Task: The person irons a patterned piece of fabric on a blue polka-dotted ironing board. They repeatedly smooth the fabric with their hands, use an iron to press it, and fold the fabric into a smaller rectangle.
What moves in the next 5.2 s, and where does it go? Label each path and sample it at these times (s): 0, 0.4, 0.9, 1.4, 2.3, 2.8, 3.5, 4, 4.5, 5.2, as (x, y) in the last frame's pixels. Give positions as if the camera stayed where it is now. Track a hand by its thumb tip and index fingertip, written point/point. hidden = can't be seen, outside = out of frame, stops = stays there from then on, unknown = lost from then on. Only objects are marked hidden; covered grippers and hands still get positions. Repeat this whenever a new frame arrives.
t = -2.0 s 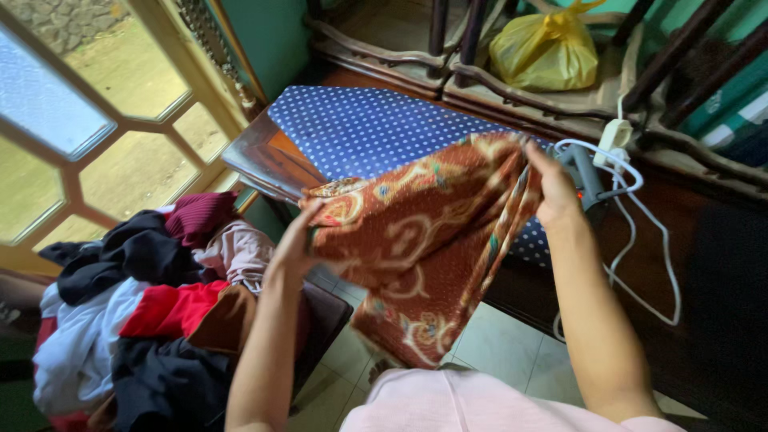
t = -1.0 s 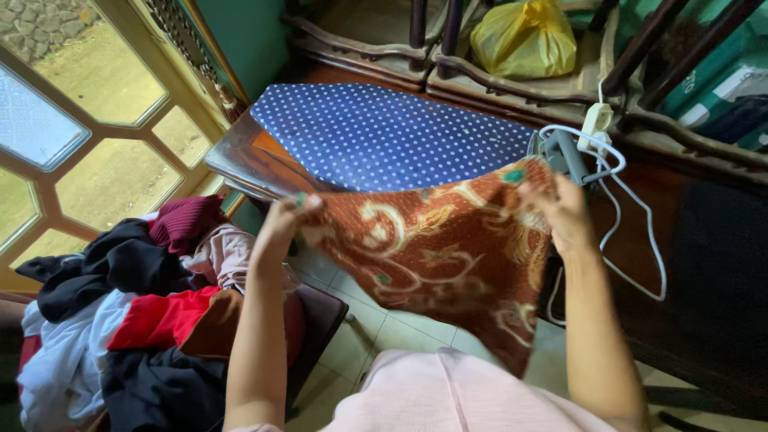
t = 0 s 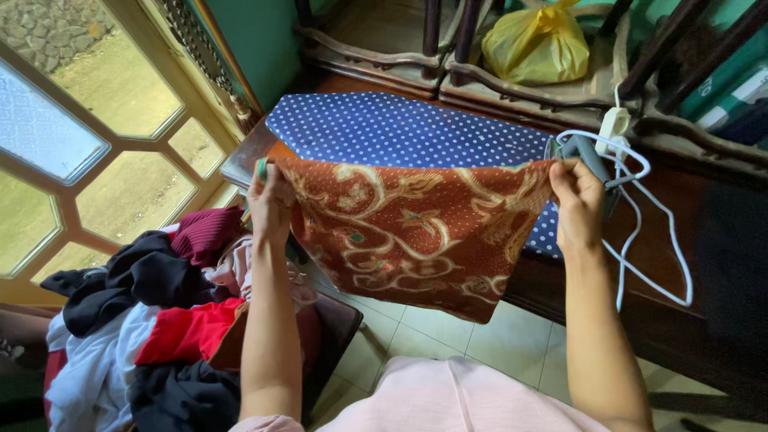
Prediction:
brown patterned batik fabric: (408, 234) (407, 222) (421, 191) (410, 186) (374, 149) (378, 166) (404, 154) (418, 167) (404, 167) (399, 221)
left hand: (273, 168)/(277, 167) (281, 141)/(284, 148) (311, 94)/(311, 92) (348, 76)/(332, 59) (280, 143)/(271, 143) (317, 131)/(301, 111) (314, 128)/(292, 119) (326, 156)/(294, 167) (318, 154)/(313, 153) (336, 188)/(339, 181)
right hand: (551, 170)/(550, 171) (539, 146)/(540, 138) (529, 126)/(546, 94) (488, 108)/(504, 80) (391, 31)/(384, 12) (471, 149)/(496, 144) (502, 124)/(518, 104) (501, 157)/(512, 136) (485, 214)/(486, 213) (441, 201)/(455, 196)

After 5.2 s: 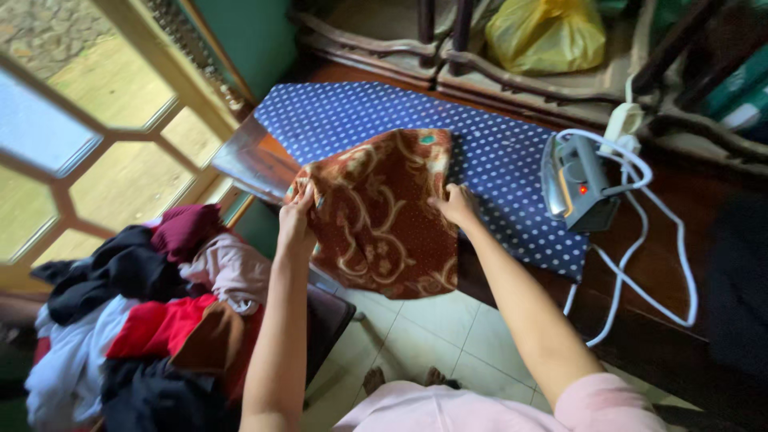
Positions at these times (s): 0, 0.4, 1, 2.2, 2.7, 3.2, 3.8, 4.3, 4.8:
brown patterned batik fabric: (382, 216) (363, 233) (403, 296) (351, 303) (380, 267) (394, 263) (390, 238) (395, 258) (411, 284)
left hand: (310, 184)/(314, 177) (221, 183)/(231, 183) (418, 232)/(411, 213) (331, 209)/(351, 150) (313, 176)/(321, 167) (283, 178)/(284, 162) (409, 240)/(389, 206) (360, 219)/(366, 205) (350, 258)/(359, 237)
right hand: (429, 194)/(446, 188) (491, 162)/(487, 160) (422, 237)/(420, 211) (463, 265)/(474, 220) (440, 234)/(458, 219) (511, 254)/(534, 259) (444, 135)/(428, 143) (494, 168)/(495, 187) (512, 213)/(531, 216)

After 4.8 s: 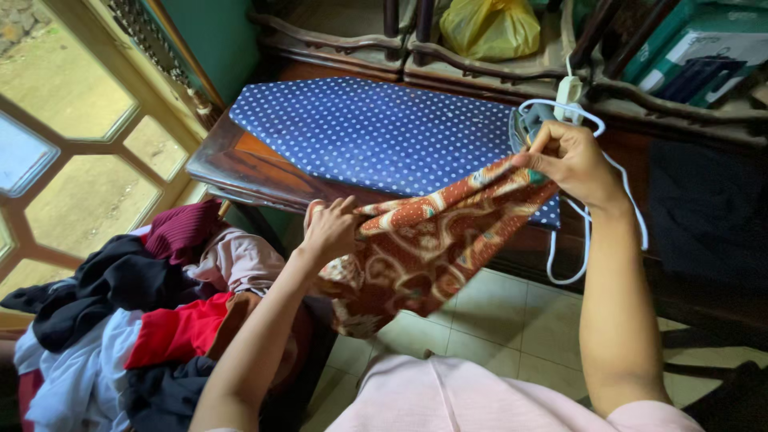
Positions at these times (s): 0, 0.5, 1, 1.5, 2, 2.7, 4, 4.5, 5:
brown patterned batik fabric: (426, 246) (445, 237) (425, 236) (397, 214) (387, 205) (422, 191) (386, 170) stops
gray electric iron with white cord: (532, 126) (532, 126) (532, 126) (532, 126) (532, 126) hidden (508, 22) (561, 43) outside
left hand: (359, 235)/(364, 215) (332, 211)/(340, 201) (290, 216)/(301, 205) (244, 158)/(244, 149) (254, 141)/(261, 124) (216, 136)/(214, 140) (423, 144)/(422, 122) (434, 157)/(431, 135) (374, 155)/(374, 144)
right hand: (518, 161)/(533, 163) (542, 174)/(548, 172) (566, 177)/(567, 176) (561, 162)/(570, 149) (528, 185)/(520, 183) (577, 83)/(580, 75) (538, 120)/(556, 100) (554, 139)/(562, 111) (502, 95)/(512, 83)

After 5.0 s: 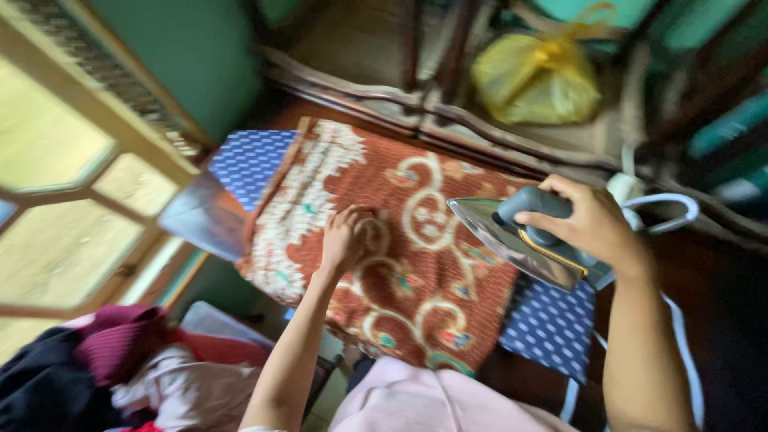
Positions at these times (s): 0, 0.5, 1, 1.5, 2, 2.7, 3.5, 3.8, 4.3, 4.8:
brown patterned batik fabric: (384, 246) (381, 240) (371, 223) (372, 217) (370, 212) (368, 217) (374, 217) (371, 208) (371, 226) (371, 226)
gray electric iron with white cord: (534, 234) (325, 218) (323, 150) (326, 124) (327, 169) (281, 151) (273, 195) (255, 163) (302, 125) (324, 217)
left hand: (365, 228)/(366, 214) (248, 205)/(238, 205) (264, 185)/(256, 186) (266, 181)/(248, 171) (267, 146)/(262, 139) (246, 190)/(235, 198) (227, 199)/(227, 208) (223, 196)/(211, 196) (269, 177)/(256, 162) (259, 195)/(255, 160)
right hand: (521, 223)/(536, 202) (305, 213)/(319, 200) (303, 129)/(321, 122) (305, 104)/(323, 92) (309, 160)/(327, 155) (265, 138)/(280, 131) (257, 194)/(266, 171) (237, 156)/(249, 135) (286, 110)/(301, 96) (306, 218)/(325, 204)

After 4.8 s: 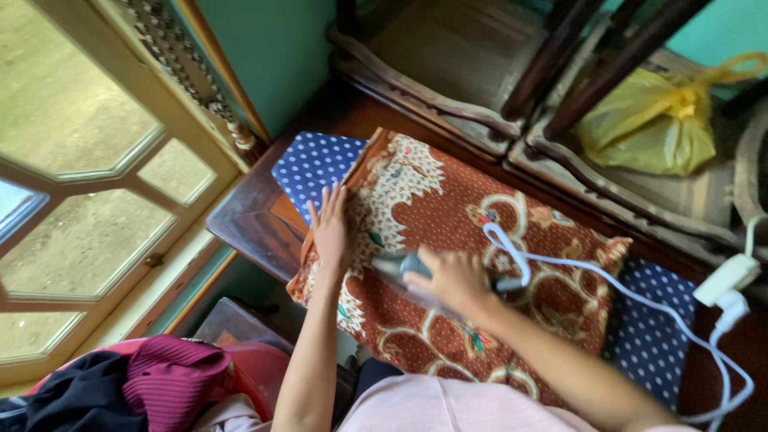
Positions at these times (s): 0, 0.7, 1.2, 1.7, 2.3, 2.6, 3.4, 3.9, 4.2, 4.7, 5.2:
brown patterned batik fabric: (456, 258) (456, 258) (456, 258) (456, 258) (456, 258) (456, 258) (462, 289) (465, 274) (442, 259) stops
gray electric iron with white cord: (426, 282) (487, 321) (595, 264) (564, 370) (657, 384) (688, 413) (705, 412) stops
left hand: (338, 224)/(342, 186) (423, 227)/(418, 200) (451, 242)/(448, 213) (450, 241)/(449, 213) (453, 242)/(453, 213) (454, 241)/(453, 212) (351, 206)/(349, 210) (414, 129)/(403, 101) (437, 228)/(444, 201) (477, 272)/(486, 269) (531, 338)/(539, 309)
right hand: (403, 278)/(423, 262) (463, 309)/(482, 280) (577, 229)/(604, 224) (536, 348)/(560, 327) (664, 340)/(696, 341) (663, 369)/(711, 369) (630, 311)/(630, 314) (665, 229)/(686, 226) (586, 314)/(581, 312) (567, 332)/(558, 326) (535, 323)/(541, 314)

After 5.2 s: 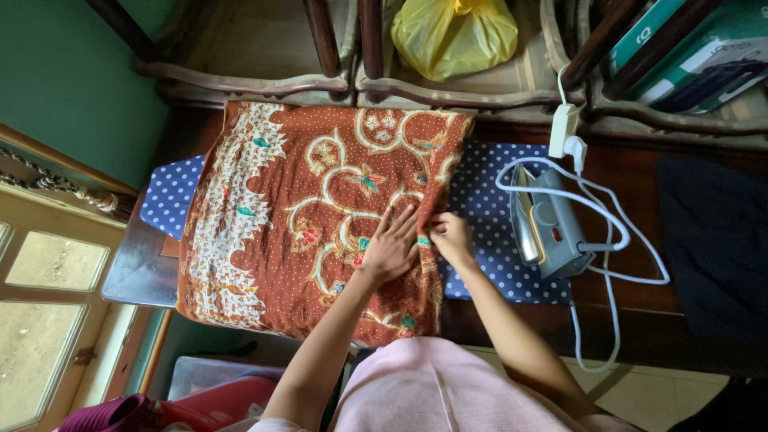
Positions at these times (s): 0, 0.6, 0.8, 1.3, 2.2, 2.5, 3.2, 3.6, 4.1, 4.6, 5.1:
brown patterned batik fabric: (318, 222) (325, 224) (325, 224) (325, 224) (325, 224) (325, 224) (326, 214) (310, 207) (320, 205) (332, 212) (320, 212)
gray electric iron with white cord: (547, 223) (547, 223) (541, 222) (523, 234) (413, 165) (336, 250) (283, 201) (278, 143) (277, 171) (277, 175) (246, 195)
left hand: (420, 243)/(419, 216) (431, 246)/(428, 215) (447, 267)/(452, 248) (396, 233)/(398, 225) (279, 231)/(265, 215) (243, 231)/(225, 216) (196, 230)/(186, 225) (202, 224)/(194, 214) (205, 205)/(207, 202) (200, 220)/(202, 217) (199, 220)/(187, 214)
right hand: (427, 230)/(430, 220) (494, 234)/(492, 218) (536, 217)/(547, 197) (521, 217)/(522, 184) (388, 145)/(403, 125) (321, 254)/(332, 228) (270, 203)/(284, 190) (254, 135)/(271, 118) (269, 177)/(279, 162) (269, 179)/(278, 163) (234, 207)/(241, 189)

